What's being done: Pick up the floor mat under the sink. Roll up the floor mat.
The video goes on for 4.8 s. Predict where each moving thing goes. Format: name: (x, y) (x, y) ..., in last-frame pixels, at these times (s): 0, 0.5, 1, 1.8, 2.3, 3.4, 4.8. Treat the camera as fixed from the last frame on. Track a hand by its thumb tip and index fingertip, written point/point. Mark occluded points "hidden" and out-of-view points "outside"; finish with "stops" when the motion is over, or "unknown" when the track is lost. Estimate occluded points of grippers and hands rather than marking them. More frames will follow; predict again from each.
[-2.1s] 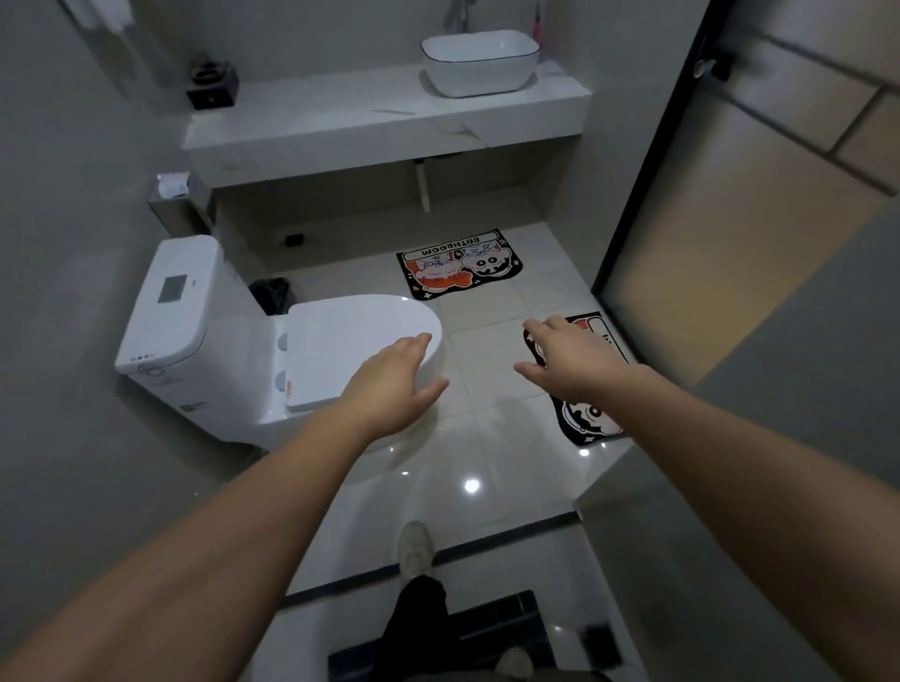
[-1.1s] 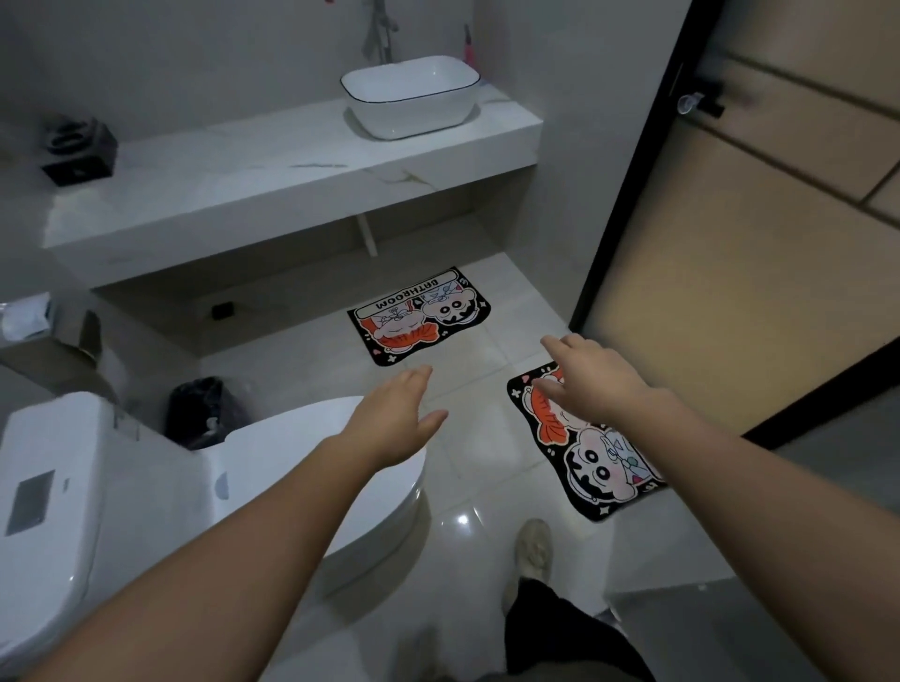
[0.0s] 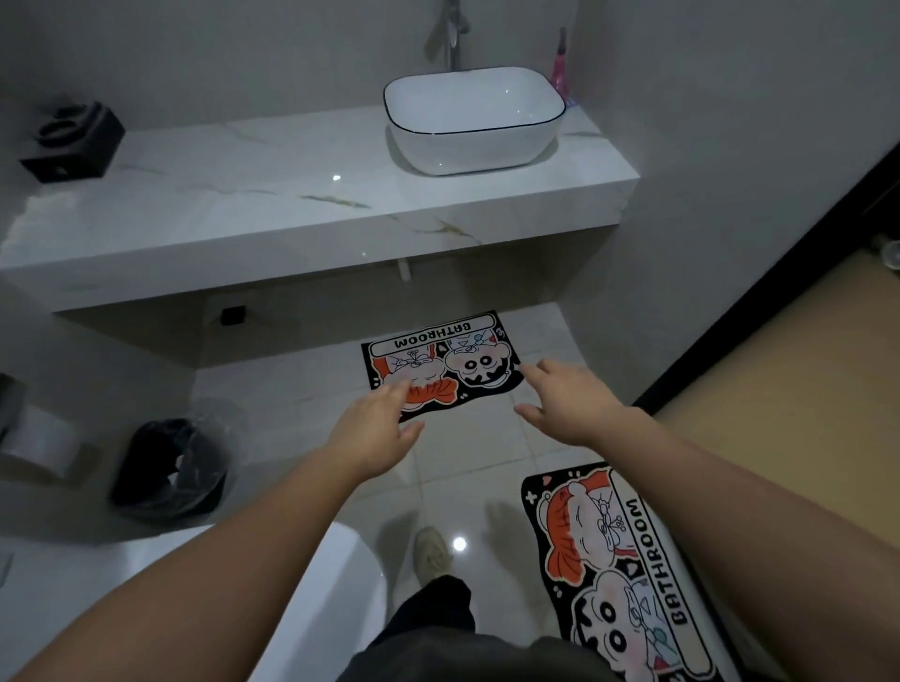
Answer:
black cartoon floor mat: (443, 364) (443, 364) (443, 364) (443, 364) (443, 364) (441, 365) (435, 343)
left hand: (425, 419)/(410, 374) (404, 334)/(397, 306) (411, 284)/(399, 269) (407, 337)/(403, 332) (440, 364)/(440, 351) (447, 335)/(448, 315) (415, 312)/(417, 308)
right hand: (516, 405)/(523, 366) (478, 308)/(484, 284) (468, 265)/(469, 252) (433, 330)/(432, 320) (471, 359)/(476, 352) (482, 332)/(478, 329) (449, 312)/(436, 299)

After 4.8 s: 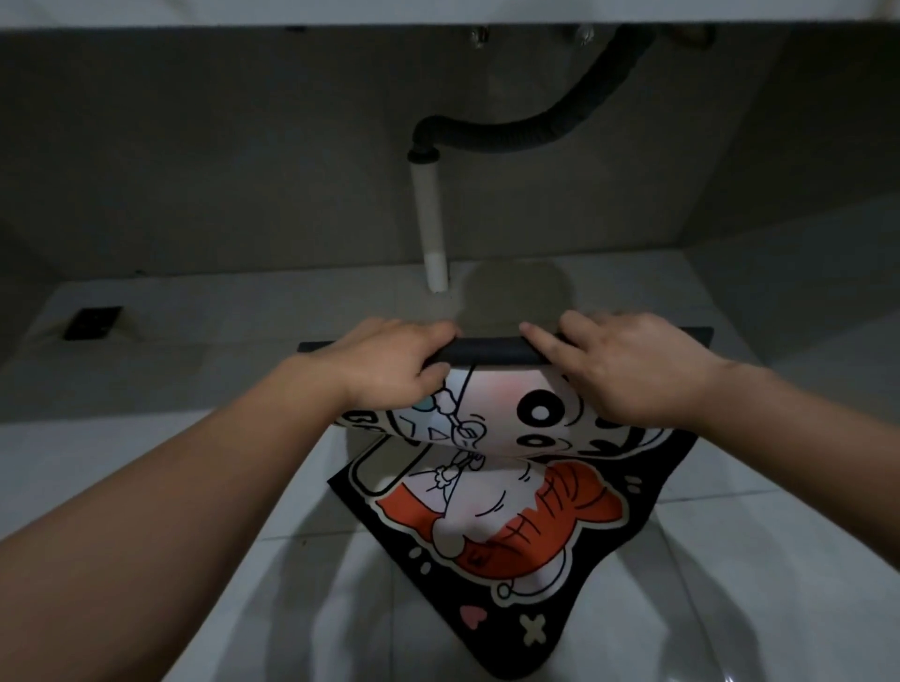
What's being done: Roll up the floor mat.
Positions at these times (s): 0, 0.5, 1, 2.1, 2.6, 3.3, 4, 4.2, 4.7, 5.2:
black cartoon floor mat: (499, 457) (503, 464) (499, 469) (506, 464) (498, 449) (497, 441) (496, 429) (503, 435) (496, 409) (486, 410)
left hand: (453, 358)/(461, 343) (439, 356)/(460, 337) (448, 376)/(455, 357) (447, 410)/(469, 388) (491, 381)/(484, 350) (469, 388)/(475, 366) (481, 386)/(484, 361) (481, 414)/(484, 373) (482, 384)/(481, 357) (462, 387)/(467, 367)
right hand: (575, 372)/(532, 320) (584, 376)/(563, 352) (560, 381)/(556, 362) (552, 376)/(543, 373) (530, 404)/(528, 386) (532, 418)/(517, 395) (527, 426)/(527, 396) (531, 402)/(523, 386) (526, 420)/(520, 391) (520, 401)/(513, 375)

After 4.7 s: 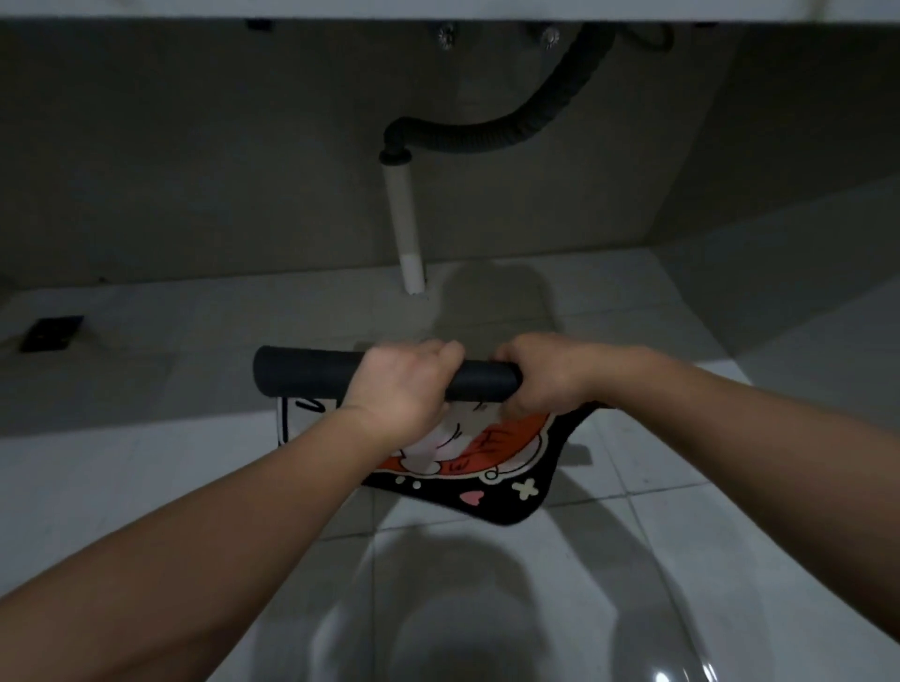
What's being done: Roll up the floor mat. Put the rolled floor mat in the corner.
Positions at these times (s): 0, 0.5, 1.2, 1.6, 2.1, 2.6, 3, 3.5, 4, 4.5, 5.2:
black cartoon floor mat: (471, 408) (461, 409) (454, 409) (468, 397) (467, 398) (467, 401) (462, 404) (460, 395) (461, 347) (453, 351) (502, 356)
left hand: (456, 382)/(455, 356) (436, 387)/(440, 366) (436, 394)/(441, 368) (467, 424)/(453, 381) (467, 399)/(460, 363) (459, 440)/(455, 383) (457, 409)/(459, 378) (444, 413)/(436, 383) (434, 362)/(404, 315) (459, 329)/(446, 332) (530, 423)/(497, 365)
right hand: (500, 417)/(494, 388) (494, 398)/(487, 372) (485, 426)/(476, 388) (507, 390)/(497, 370) (464, 441)/(468, 345) (488, 421)/(495, 383) (497, 439)/(477, 391) (487, 411)/(471, 374) (509, 397)/(519, 372) (456, 413)/(478, 381) (492, 218)/(548, 133)

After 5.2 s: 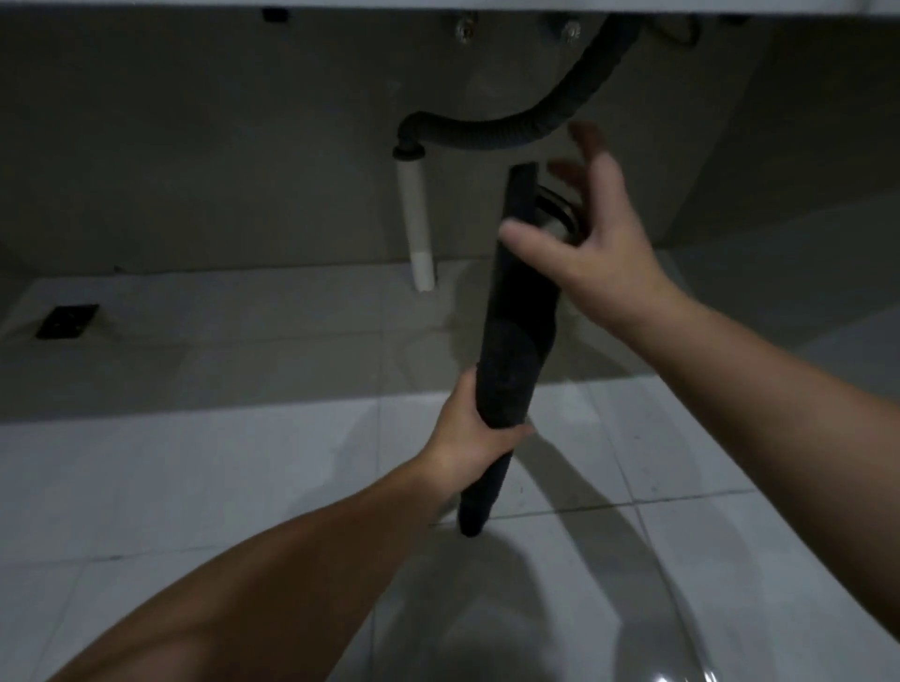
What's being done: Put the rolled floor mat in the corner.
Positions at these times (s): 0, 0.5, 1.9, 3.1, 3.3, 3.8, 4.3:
black cartoon floor mat: (509, 359) (512, 384) (598, 423) (835, 341) (786, 342) (757, 361) (757, 362)
left hand: (536, 428)/(503, 367) (543, 438)/(510, 390) (571, 448)/(578, 409) (835, 362)/(831, 367) (809, 360)/(776, 365) (771, 372)/(730, 367) (767, 379)/(727, 370)
right hand: (501, 217)/(563, 129) (485, 273)/(484, 242) (659, 473)/(632, 398) (863, 415)/(851, 375) (816, 417)/(832, 389) (781, 412)/(792, 392) (789, 431)/(799, 402)

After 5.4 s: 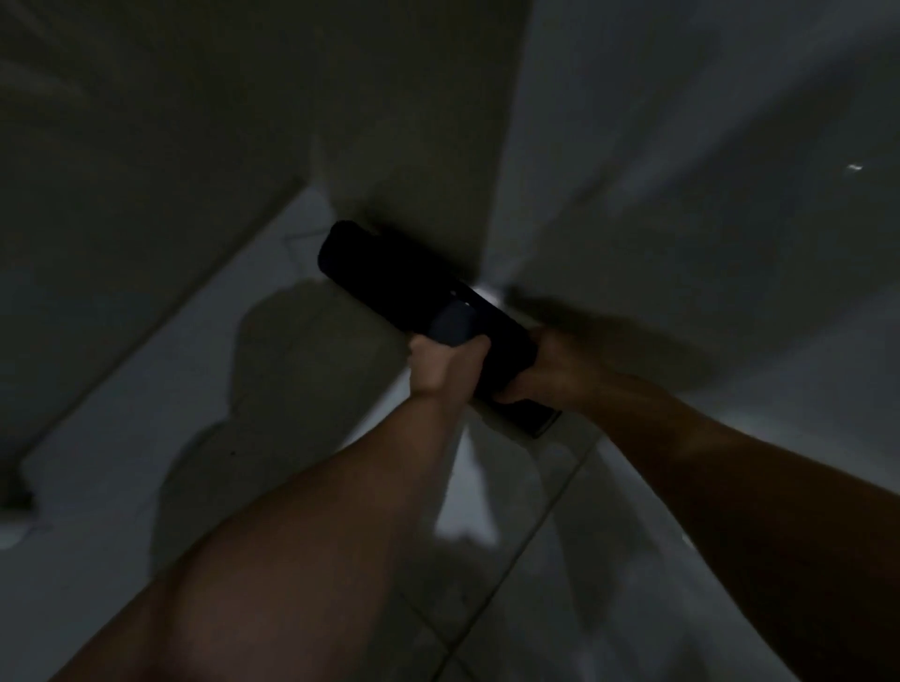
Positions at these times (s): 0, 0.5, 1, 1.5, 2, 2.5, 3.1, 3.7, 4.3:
black cartoon floor mat: (447, 318) (444, 333) (471, 297) (460, 312) (448, 317) (462, 304) (457, 322) (437, 341) (440, 408)
left hand: (490, 332)/(439, 337) (486, 340)/(422, 342) (477, 321)/(441, 289) (473, 345)/(441, 330) (495, 336)/(483, 365) (516, 311)/(483, 344) (490, 338)/(449, 356) (459, 388)/(419, 348) (429, 479)/(443, 427)
right hand: (489, 400)/(498, 362) (491, 378)/(488, 369) (544, 359)/(556, 319) (521, 390)/(520, 332) (501, 399)/(509, 358) (523, 376)/(523, 328) (519, 410)/(538, 337) (489, 408)/(502, 382) (494, 518)/(499, 454)

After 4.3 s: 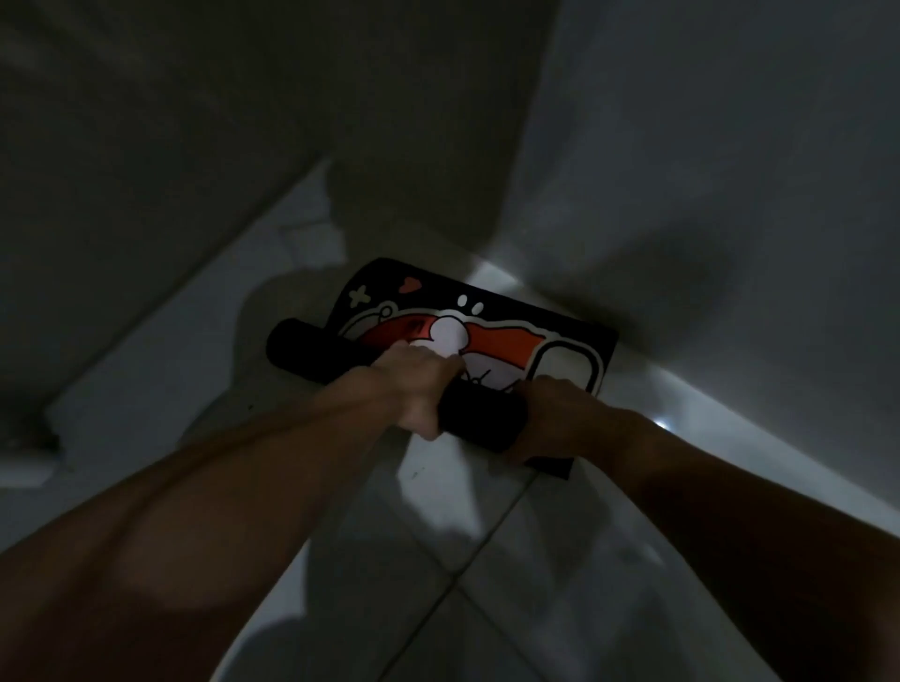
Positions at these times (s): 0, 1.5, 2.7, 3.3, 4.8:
black cartoon floor mat: (450, 366) (429, 432) (436, 380) (437, 324) (467, 277)
left hand: (437, 429)/(452, 384) (423, 518)/(436, 458) (437, 421)/(447, 378) (447, 346)/(468, 297) (466, 327)/(471, 270)
right hand: (497, 463)/(502, 410) (482, 501)/(484, 466) (504, 415)/(509, 368) (518, 360)/(515, 303) (516, 359)/(518, 285)

